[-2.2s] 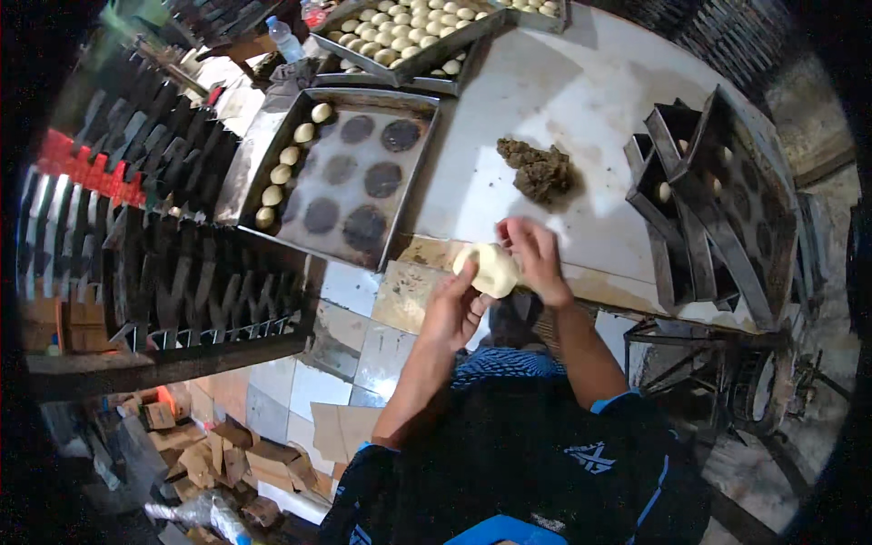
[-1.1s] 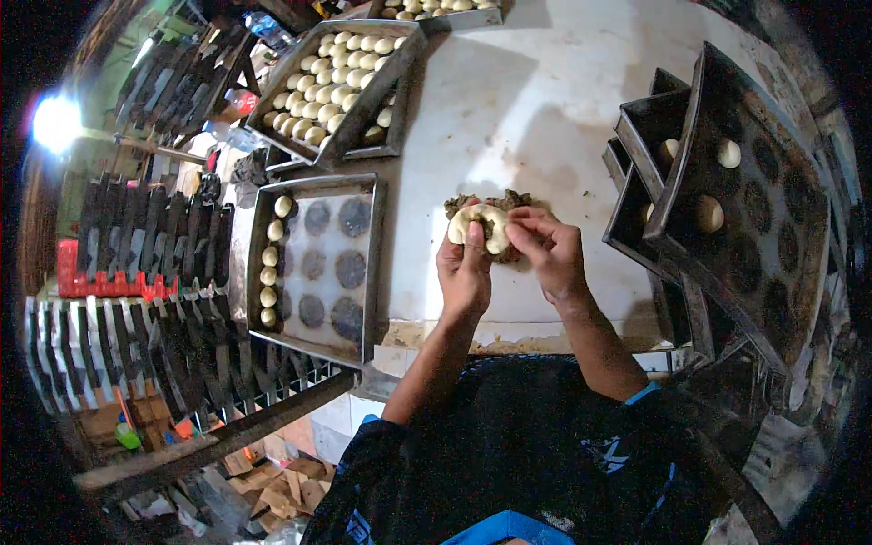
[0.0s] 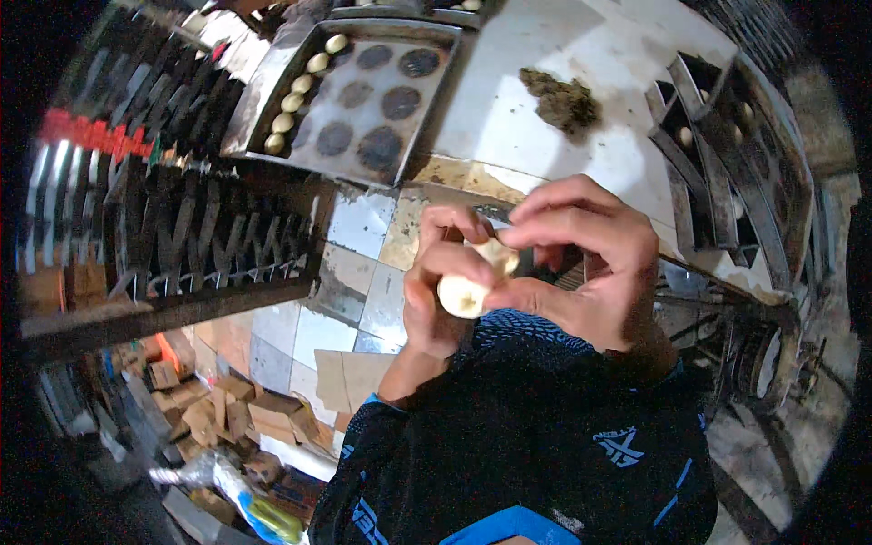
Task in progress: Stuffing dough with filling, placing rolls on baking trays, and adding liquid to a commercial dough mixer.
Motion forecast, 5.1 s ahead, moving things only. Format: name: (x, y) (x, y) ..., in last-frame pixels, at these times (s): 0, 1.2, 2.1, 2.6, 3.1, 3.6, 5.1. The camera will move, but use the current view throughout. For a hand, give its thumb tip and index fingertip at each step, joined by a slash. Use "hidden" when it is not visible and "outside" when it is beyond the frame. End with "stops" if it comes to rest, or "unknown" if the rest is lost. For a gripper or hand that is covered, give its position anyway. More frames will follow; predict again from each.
pale dough ball: (471, 279) (769, 151) stops
pale dough ball: (292, 102) (292, 102) (290, 91) (639, 116) (578, 209) (519, 187) (544, 76)
left hand: (427, 300)/(485, 252) (760, 216)/(762, 197) (318, 81)/(301, 86) (644, 141)/(624, 97) (599, 214)/(563, 140) (499, 171)/(519, 167) (542, 113)/(501, 67)
right hand: (510, 276)/(521, 239) (766, 150)/(767, 142) (723, 107)/(721, 99) (645, 137)/(640, 107) (611, 179)/(576, 169) (545, 141)/(533, 139) (559, 79)/(562, 68)

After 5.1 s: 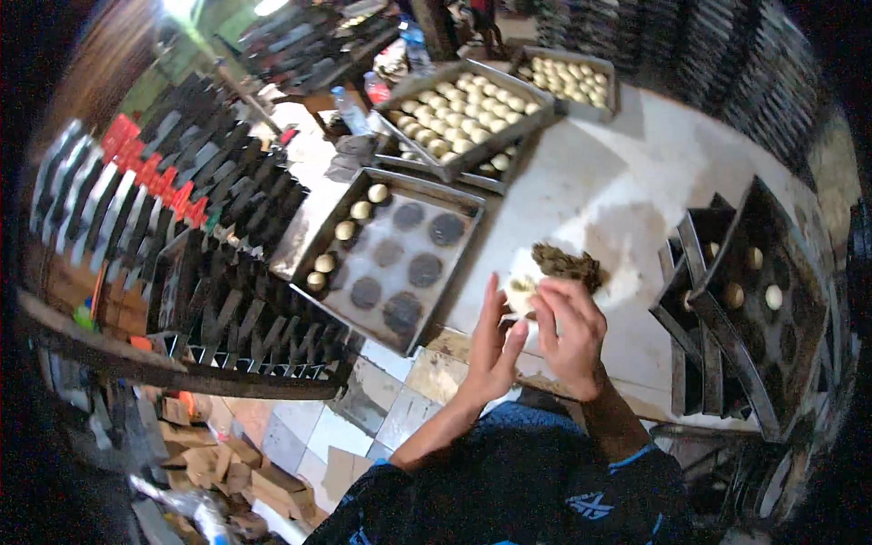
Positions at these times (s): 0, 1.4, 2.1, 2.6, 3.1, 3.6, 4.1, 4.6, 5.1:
pale dough ball: (523, 296) (715, 435) (757, 335) stops
pale dough ball: (324, 263) (324, 263) (324, 263) (324, 263) (332, 257) (653, 350) (539, 450) (477, 418) (521, 311)
left hand: (520, 327)/(492, 279) (736, 423)/(721, 412) (719, 397)/(732, 368) (355, 252)/(350, 258) (340, 254)/(327, 253) (641, 374)/(635, 313) (548, 460)/(546, 406) (460, 418)/(479, 408) (518, 309)/(527, 294)
right hand: (533, 302)/(539, 290) (727, 432)/(724, 414) (748, 356)/(754, 320) (789, 351)/(799, 332) (721, 330)/(724, 326) (647, 360)/(650, 341) (544, 439)/(545, 420) (493, 376)/(488, 370) (590, 286)/(596, 272)

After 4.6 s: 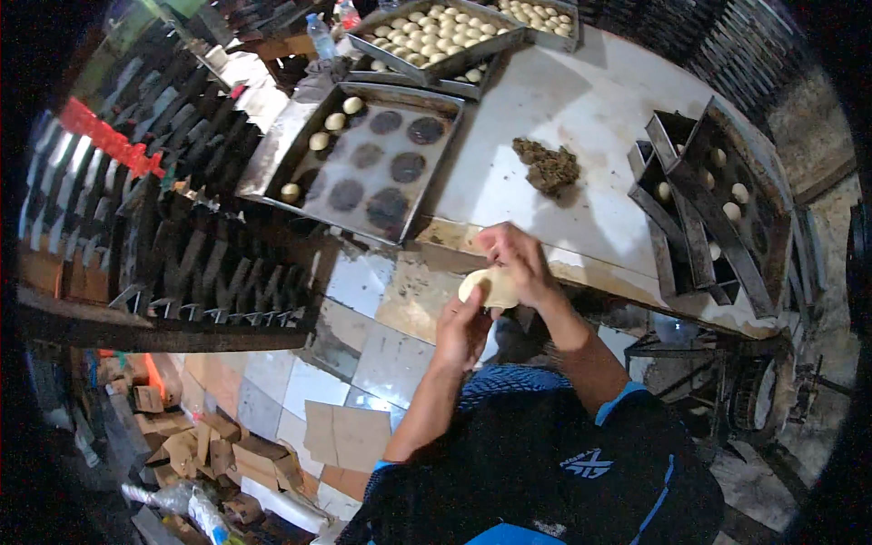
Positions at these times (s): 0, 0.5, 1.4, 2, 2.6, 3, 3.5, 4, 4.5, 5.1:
pale dough ball: (490, 287) (523, 173) (564, 139) (418, 296) (469, 339) (710, 267) (769, 276) (758, 265) stops
pale dough ball: (290, 192) (290, 192) (290, 192) (290, 192) (290, 192) (290, 192) (290, 192) (290, 192) (271, 205) (613, 189)
left hand: (475, 284)/(491, 275) (519, 170)/(521, 165) (565, 151)/(557, 130) (455, 313)/(434, 279) (476, 369)/(487, 339) (740, 279)/(725, 262) (734, 320)/(740, 296) (591, 229)/(586, 211) (293, 196)/(285, 200) (606, 216)/(599, 155)
right hand: (503, 235)/(492, 238) (568, 182)/(572, 170) (575, 147)/(579, 138) (438, 294)/(441, 271) (498, 357)/(500, 331) (741, 288)/(735, 271) (776, 268)/(771, 265) (794, 259)/(801, 243) (761, 217)/(760, 208) (607, 200)/(600, 196)

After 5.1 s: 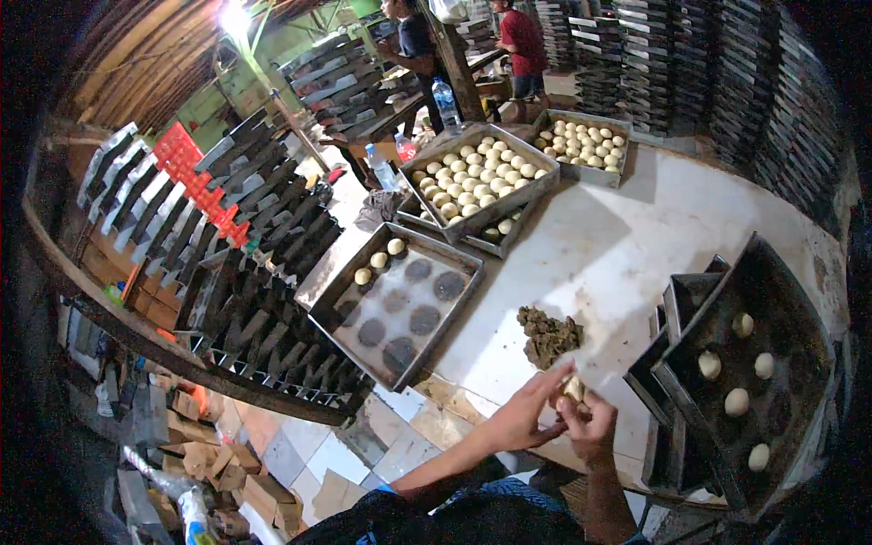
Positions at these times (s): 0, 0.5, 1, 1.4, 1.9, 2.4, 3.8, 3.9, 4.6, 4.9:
pale dough ball: (571, 390) (487, 463) (406, 439) (457, 364) (540, 334) (546, 334) (355, 483) (389, 495) (674, 466) (714, 490)
left hand: (557, 415)/(560, 355) (480, 471)/(480, 437) (400, 433)/(423, 432) (439, 354)/(462, 342) (539, 320)/(548, 316) (549, 331)/(559, 330) (326, 489)/(343, 472) (340, 503)/(380, 490) (720, 476)/(702, 473) (721, 499)/(741, 472)
right hand: (564, 399)/(566, 390) (488, 455)/(488, 436) (403, 413)/(408, 400) (569, 354)/(573, 343) (572, 348)/(576, 341) (572, 336)/(569, 318) (344, 490)/(343, 477) (384, 502)/(392, 488) (726, 503)/(741, 478) (747, 488)/(752, 473)

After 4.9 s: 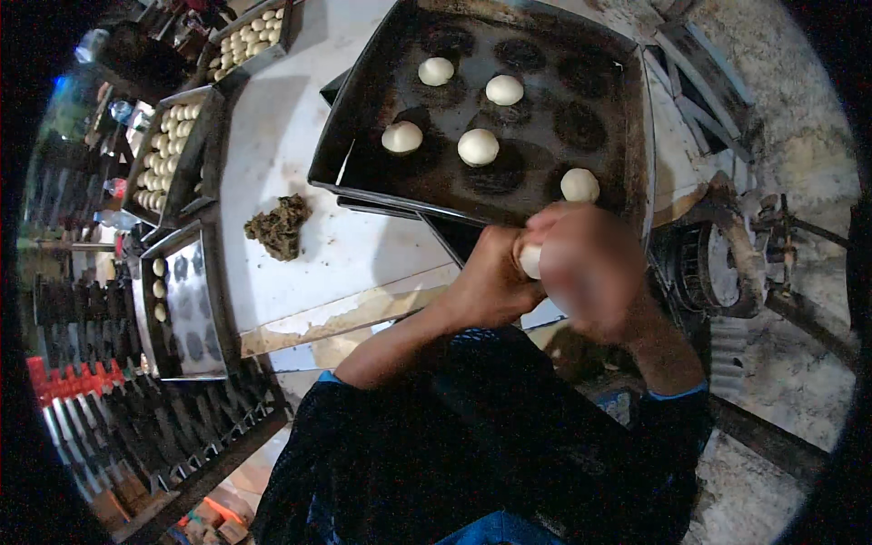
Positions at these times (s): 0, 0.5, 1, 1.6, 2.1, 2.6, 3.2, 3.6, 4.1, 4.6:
pale dough ball: (534, 260) (574, 113) (512, 113) (512, 113) hidden hidden hidden hidden hidden hidden
left hand: (553, 267)/(552, 224) (261, 243)/(251, 232) (257, 259)/(251, 260) (251, 252)/(248, 251) (247, 254)/(246, 253) (283, 305)/(280, 302) (460, 450)/(460, 450) (476, 488)/(479, 484) (482, 537)/(484, 531) (501, 536)/(505, 529)
right hand: (550, 253)/(542, 227) (564, 90)/(567, 55) (304, 214)/(302, 202) (295, 209)/(294, 206) (493, 136)/(463, 100) (556, 149)/(539, 143) (356, 482)/(357, 473) (378, 415)/(375, 404) outside outside

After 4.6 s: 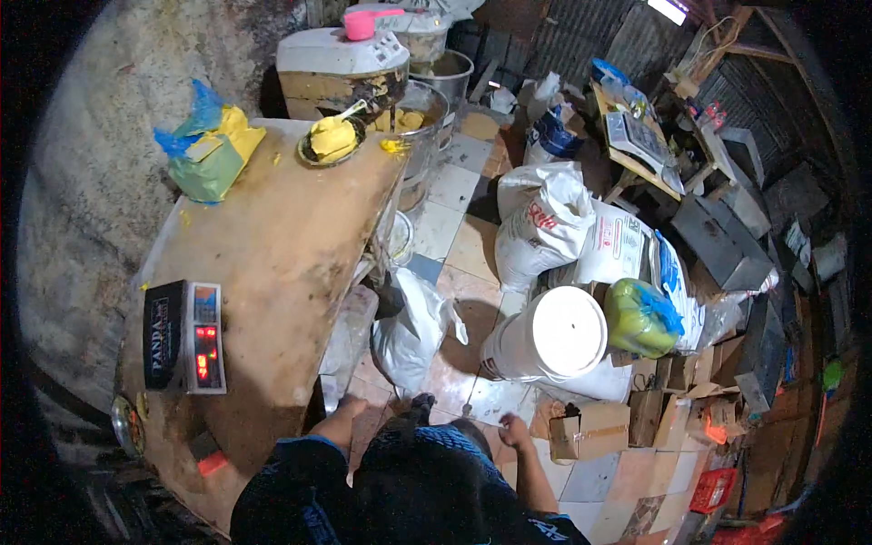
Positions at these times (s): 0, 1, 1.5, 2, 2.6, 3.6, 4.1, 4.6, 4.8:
pink plastic water dipper: (361, 25) (361, 25) (361, 25) (361, 25) (366, 23) (459, 50) (456, 66) stops
left hand: (370, 398)/(363, 396) (441, 215)/(432, 219) (404, 150)/(400, 163) (418, 161)/(421, 170) (418, 151)/(423, 164) (471, 144)/(469, 156) (469, 134)/(470, 146) (466, 145)/(469, 159) (468, 151)/(471, 165)
right hand: (503, 423)/(504, 420) (577, 199)/(582, 202) (548, 115)/(550, 116) (409, 14)/(403, 14) (374, 11)/(382, 22) (471, 45)/(468, 47) (466, 57)/(470, 64) (474, 65)/(466, 66) (472, 65)/(463, 62)

